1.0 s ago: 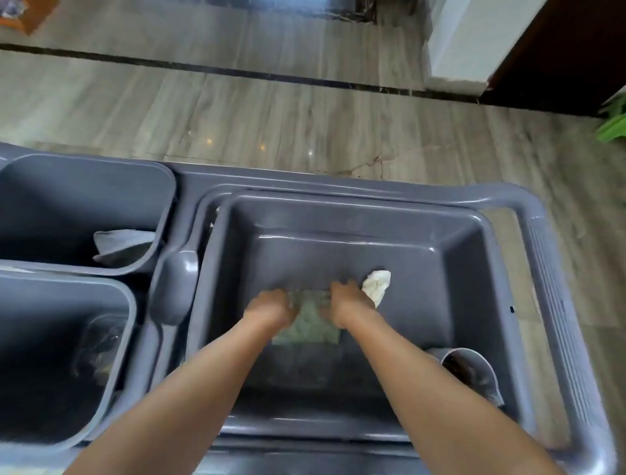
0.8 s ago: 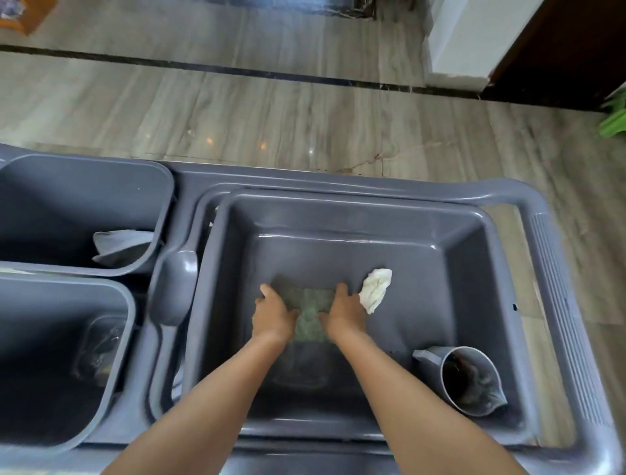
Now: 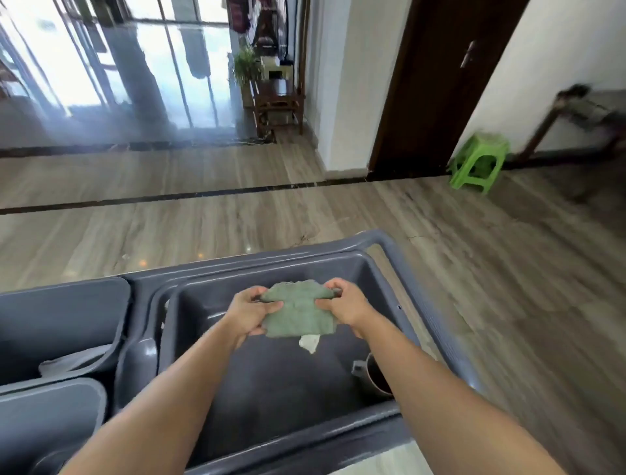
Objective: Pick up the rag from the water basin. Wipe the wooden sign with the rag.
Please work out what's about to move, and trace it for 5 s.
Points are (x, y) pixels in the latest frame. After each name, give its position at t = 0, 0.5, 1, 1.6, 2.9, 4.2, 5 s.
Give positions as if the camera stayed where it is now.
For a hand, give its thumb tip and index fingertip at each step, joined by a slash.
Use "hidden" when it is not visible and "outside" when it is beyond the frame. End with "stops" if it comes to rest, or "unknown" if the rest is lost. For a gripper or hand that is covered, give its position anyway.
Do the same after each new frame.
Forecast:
green rag: (298, 309) (475, 408) outside hidden hidden hidden hidden
left hand: (283, 305)/(276, 299) (459, 380)/(455, 361) outside unknown
right hand: (315, 304)/(320, 294) (504, 425)/(521, 427) unknown

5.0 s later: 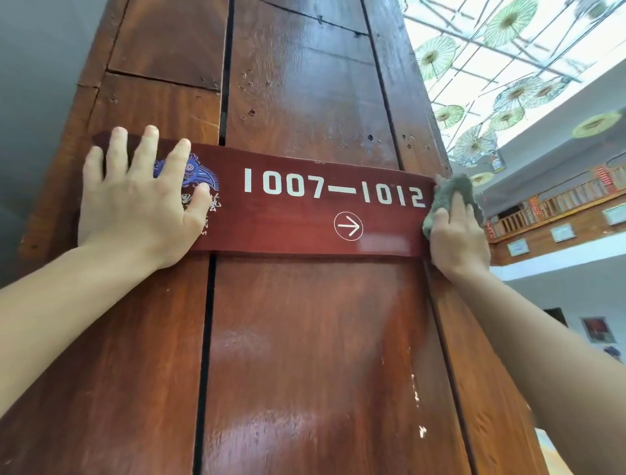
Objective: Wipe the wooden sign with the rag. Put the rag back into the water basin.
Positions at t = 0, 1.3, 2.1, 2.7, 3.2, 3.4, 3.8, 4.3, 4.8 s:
green rag: (453, 203) (46, 237) hidden hidden hidden hidden hidden hidden hidden
left hand: (202, 187)/(176, 145) (141, 416)/(156, 380) unknown
right hand: (441, 208)/(454, 191) (96, 273)/(45, 258) unknown

